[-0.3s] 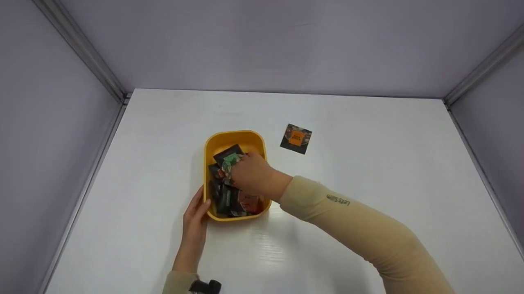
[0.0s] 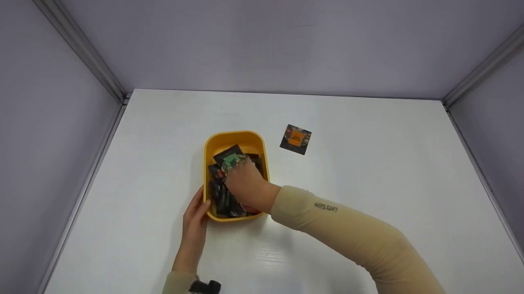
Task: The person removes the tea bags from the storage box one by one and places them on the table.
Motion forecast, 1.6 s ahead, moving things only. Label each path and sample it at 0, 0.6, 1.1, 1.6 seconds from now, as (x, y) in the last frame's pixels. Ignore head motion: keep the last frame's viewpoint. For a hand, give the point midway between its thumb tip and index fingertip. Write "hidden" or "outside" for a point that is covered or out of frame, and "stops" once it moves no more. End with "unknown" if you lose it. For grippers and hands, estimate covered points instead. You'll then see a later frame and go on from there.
right hand: (239, 183) (239, 185) (237, 181) (238, 169)

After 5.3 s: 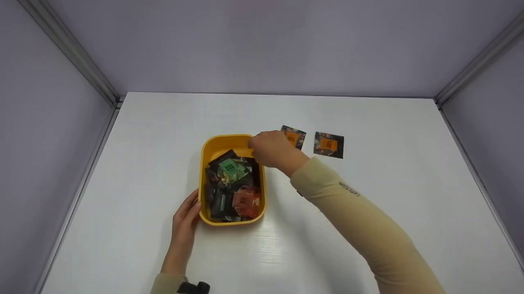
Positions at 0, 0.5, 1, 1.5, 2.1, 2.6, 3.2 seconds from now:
black tea bag with green label: (229, 169) (229, 169) (223, 161) (222, 164) (215, 162) (213, 158) (260, 137)
right hand: (254, 151) (234, 168) (225, 178) (224, 179) (223, 165) (220, 157) (264, 136)

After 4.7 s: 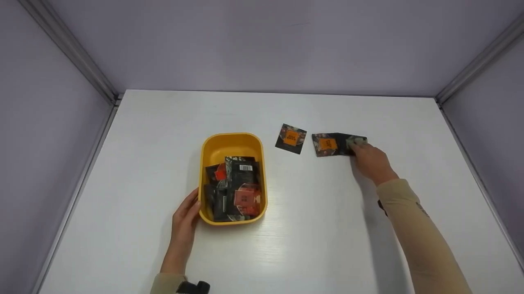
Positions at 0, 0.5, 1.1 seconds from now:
right hand: (353, 149) (344, 149) (327, 142)

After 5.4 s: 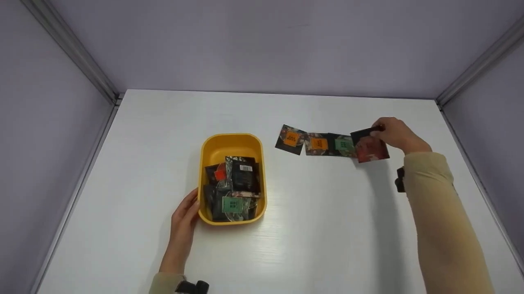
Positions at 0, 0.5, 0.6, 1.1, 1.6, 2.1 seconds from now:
right hand: (371, 131) (379, 133) (379, 135) (381, 136) (371, 126) (344, 125)

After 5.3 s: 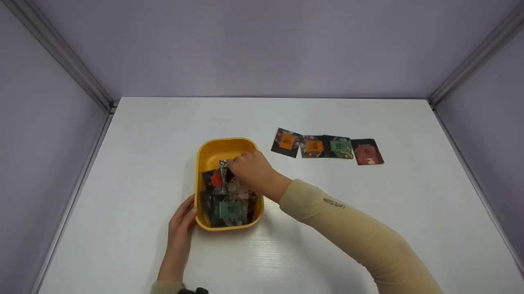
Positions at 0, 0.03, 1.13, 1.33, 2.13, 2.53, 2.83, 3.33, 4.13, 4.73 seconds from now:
black tea bag with white barcode: (232, 169) (232, 168) (322, 142) (345, 142) (390, 145) (390, 149) stops
right hand: (238, 168) (238, 167) (322, 145) (343, 144) (394, 148) (387, 154) (388, 155) (365, 158) (298, 156) (252, 168)

